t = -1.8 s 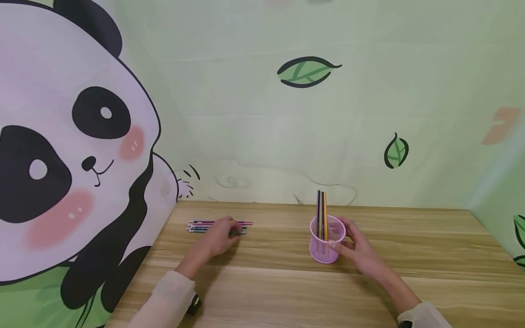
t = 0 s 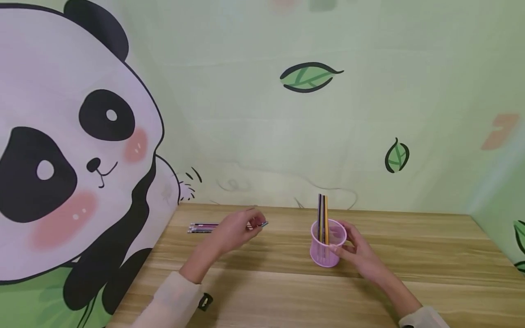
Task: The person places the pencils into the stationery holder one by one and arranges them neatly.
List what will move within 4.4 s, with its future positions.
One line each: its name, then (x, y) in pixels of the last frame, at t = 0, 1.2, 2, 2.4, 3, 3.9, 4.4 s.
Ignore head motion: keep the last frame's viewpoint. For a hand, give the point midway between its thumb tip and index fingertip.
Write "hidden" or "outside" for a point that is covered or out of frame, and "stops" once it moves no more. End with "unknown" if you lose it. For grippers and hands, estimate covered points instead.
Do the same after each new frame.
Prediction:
teal pencil: (242, 233) (309, 214) (328, 214) (331, 229) stops
left hand: (261, 222) (302, 189) (320, 187) (325, 202) (324, 205) (297, 210) (263, 214)

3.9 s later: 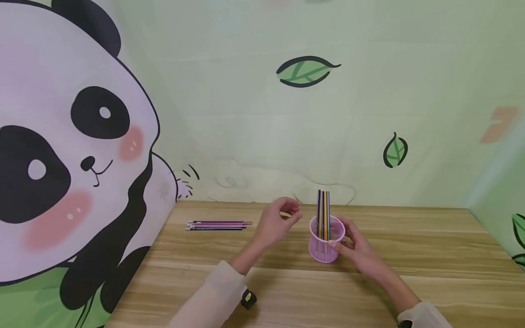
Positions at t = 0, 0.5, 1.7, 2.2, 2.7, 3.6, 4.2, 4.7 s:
black pencil: (214, 230) (214, 230) (214, 230) (213, 237) (212, 245) (212, 246) (225, 240) (237, 235)
left hand: (295, 206) (262, 210) (237, 225) (237, 230) (238, 232) (240, 232) (239, 232) (256, 213)

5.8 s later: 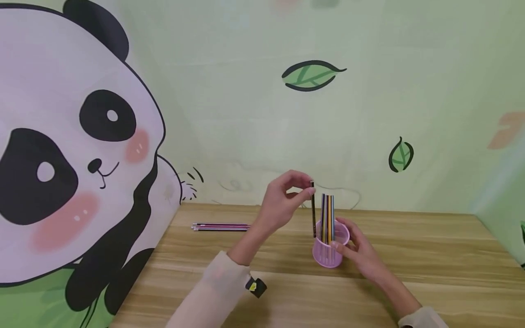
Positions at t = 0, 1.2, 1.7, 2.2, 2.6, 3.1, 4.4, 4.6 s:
black pencil: (313, 210) (325, 227) stops
left hand: (307, 184) (320, 199) (317, 201) (307, 209) (282, 211) (250, 216) (241, 229) (240, 230)

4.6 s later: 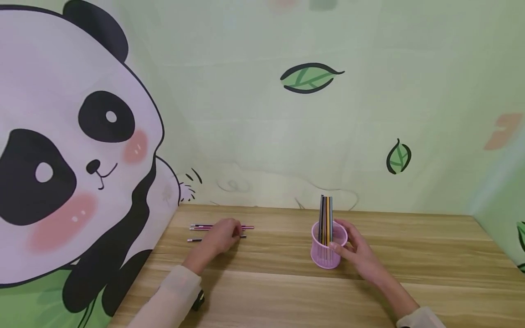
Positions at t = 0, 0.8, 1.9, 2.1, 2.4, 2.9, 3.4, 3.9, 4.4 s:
dark striped pencil: (217, 239) (217, 242) (235, 235) (248, 230) (280, 225) (303, 211) (320, 219) (326, 231) (324, 230)
left hand: (239, 231) (239, 231) (255, 224) (266, 219) (283, 207) (297, 190) (312, 192) (319, 206) (320, 210)

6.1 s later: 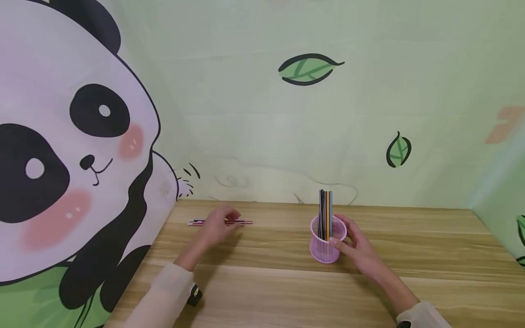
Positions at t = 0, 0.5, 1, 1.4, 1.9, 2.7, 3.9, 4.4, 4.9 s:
red striped pencil: (216, 224) (216, 224) (214, 232) (214, 239) (227, 232) (282, 217) (317, 215) (318, 221) (317, 220)
left hand: (240, 217) (239, 221) (238, 226) (239, 227) (247, 217) (279, 192) (310, 187) (310, 193) (307, 201)

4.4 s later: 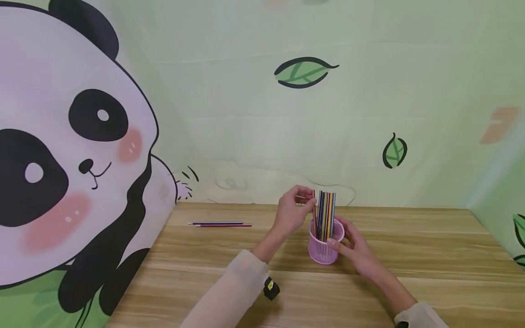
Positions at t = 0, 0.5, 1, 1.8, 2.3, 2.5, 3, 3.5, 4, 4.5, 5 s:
red pencil: (224, 226) (224, 226) (224, 226) (224, 226) (224, 226) (223, 226) (221, 234) (220, 245) (241, 230) (276, 222) (307, 203)
left hand: (308, 195) (304, 202) (290, 208) (248, 215) (248, 221) (248, 222) (246, 229) (248, 231) (261, 215) (280, 196) (298, 174)

